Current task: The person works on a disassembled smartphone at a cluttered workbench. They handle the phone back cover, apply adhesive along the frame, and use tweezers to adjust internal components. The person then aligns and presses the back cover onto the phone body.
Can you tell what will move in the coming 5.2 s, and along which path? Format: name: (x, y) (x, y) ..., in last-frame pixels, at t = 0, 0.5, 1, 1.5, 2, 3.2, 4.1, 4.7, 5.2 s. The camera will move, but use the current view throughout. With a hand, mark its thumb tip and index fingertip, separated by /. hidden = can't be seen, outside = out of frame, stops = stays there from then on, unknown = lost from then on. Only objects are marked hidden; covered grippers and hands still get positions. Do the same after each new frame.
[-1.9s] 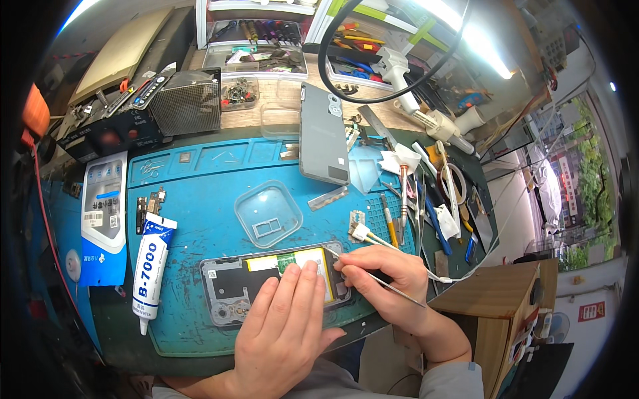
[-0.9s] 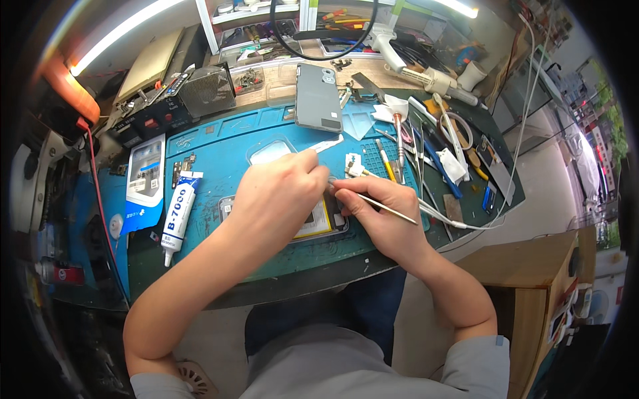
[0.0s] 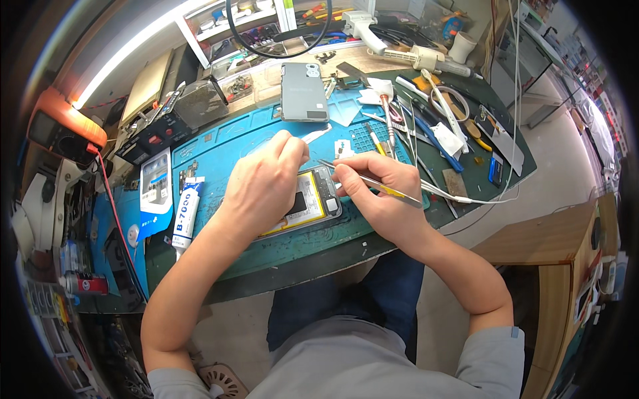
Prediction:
metal tweezers: (373, 184) (343, 199) (341, 200) (344, 210) (338, 213) (339, 211) (340, 206) (351, 202) (409, 125)
left hand: (294, 167)/(296, 158) (315, 336)/(350, 320) (261, 229)/(264, 207) (266, 206)/(264, 193) (268, 206)/(263, 196) (281, 183)/(288, 165) (286, 167)/(296, 141) (255, 318)/(269, 302) (194, 245)/(181, 217)
right hand: (341, 174)/(338, 169) (318, 192)/(316, 181) (318, 193)/(316, 182) (318, 197)/(311, 185) (317, 199)/(311, 189) (322, 198)/(313, 186) (319, 195)/(319, 184) (330, 190)/(328, 173) (423, 138)/(409, 124)

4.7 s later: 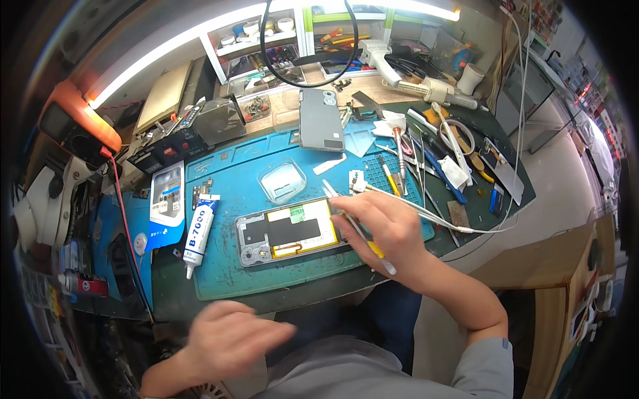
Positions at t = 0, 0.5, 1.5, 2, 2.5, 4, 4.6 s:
metal tweezers: (361, 231) (417, 157) hidden hidden hidden hidden hidden
gray phone back cover: (321, 121) (321, 121) (337, 129) (228, 295) (250, 308) (293, 351) (289, 345)
left hand: (264, 336)/(279, 322) (203, 261)/(192, 233) (198, 255)/(172, 234) (217, 315)/(214, 289) (227, 325)/(237, 307) (263, 349)/(280, 338) (259, 345)/(276, 334)
right hand: (342, 219)/(342, 203) (430, 169)/(417, 156) (391, 159)/(372, 141) (296, 324)/(278, 330) (301, 324)/(293, 313) (310, 321)/(308, 327) (318, 315)/(338, 319)

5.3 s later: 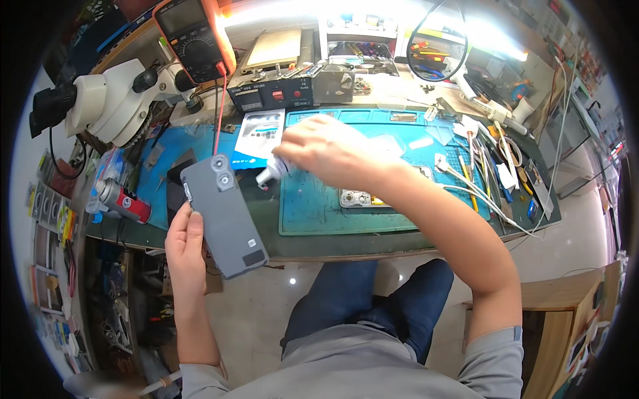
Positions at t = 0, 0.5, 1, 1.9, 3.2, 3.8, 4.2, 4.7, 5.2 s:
gray phone back cover: (225, 215) (265, 165) stops
B-7000 glue tube: (284, 165) (384, 140) (389, 150) (426, 120) (419, 132) (414, 135) (395, 157) (403, 153) (387, 173)
small white glue cap: (262, 183) (347, 116) (310, 162) (395, 116) (378, 141) (369, 149) (340, 172) (306, 184) (290, 208)
left hand: (195, 209)/(204, 194) (238, 147)/(234, 158) (341, 182)/(328, 142) (350, 210)/(352, 201) (342, 216)/(360, 188) (332, 193)/(338, 173) (338, 182)/(331, 178) (297, 178)/(302, 199) (283, 205)/(287, 213)
right hand: (301, 159)/(284, 148) (384, 151)/(381, 120) (413, 141)/(392, 100) (446, 102)/(412, 97) (416, 111)/(384, 119) (406, 119)/(376, 126) (380, 158)/(356, 146) (386, 148)/(373, 155) (360, 179)/(360, 180)

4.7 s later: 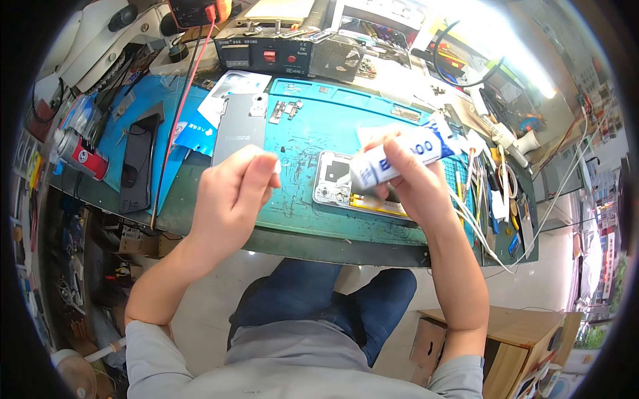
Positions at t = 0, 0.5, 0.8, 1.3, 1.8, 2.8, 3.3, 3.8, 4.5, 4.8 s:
B-7000 glue tube: (403, 156) (377, 173) (375, 171) (374, 171) (376, 170) (376, 167) (377, 165) (378, 162) (381, 160) (381, 157)
small white glue cap: (278, 168) (255, 192) (263, 195) stops
left hand: (269, 158)/(270, 184) (247, 186)/(250, 196) (255, 189)/(255, 198) (256, 187)/(255, 198) stops
right hand: (386, 145)/(367, 149) (344, 173)/(343, 174) (344, 175)/(344, 174) (345, 173)/(342, 171) (346, 173)/(344, 171) (349, 161)/(341, 166) (347, 163)/(345, 163) (350, 159)/(346, 161) (354, 152)/(348, 153) (355, 147)/(351, 148)

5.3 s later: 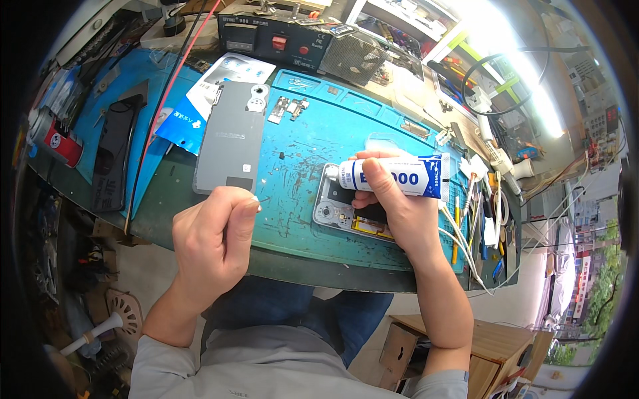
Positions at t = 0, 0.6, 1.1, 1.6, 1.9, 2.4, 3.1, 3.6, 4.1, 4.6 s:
right hand: (367, 165)/(359, 158) (368, 160)/(361, 153) (368, 159)/(360, 153) (368, 157)/(363, 153) (374, 154)/(367, 152) (382, 152)/(374, 149) (378, 152)/(373, 151) (376, 154)/(369, 151) (378, 156)/(371, 152) (380, 158)/(376, 156)

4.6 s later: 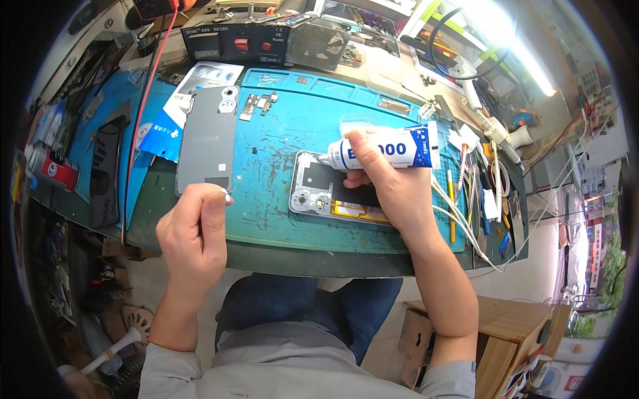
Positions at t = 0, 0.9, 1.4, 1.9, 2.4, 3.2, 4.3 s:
B-7000 glue tube: (381, 150) (391, 150) (397, 148) (400, 146) (404, 146) (409, 146) (417, 144)
right hand: (351, 138)/(350, 137) (363, 139)/(359, 140) (369, 139)/(364, 143) (371, 136)/(367, 142) (377, 133)/(371, 141) (385, 130)/(379, 142) (393, 130)/(389, 140)

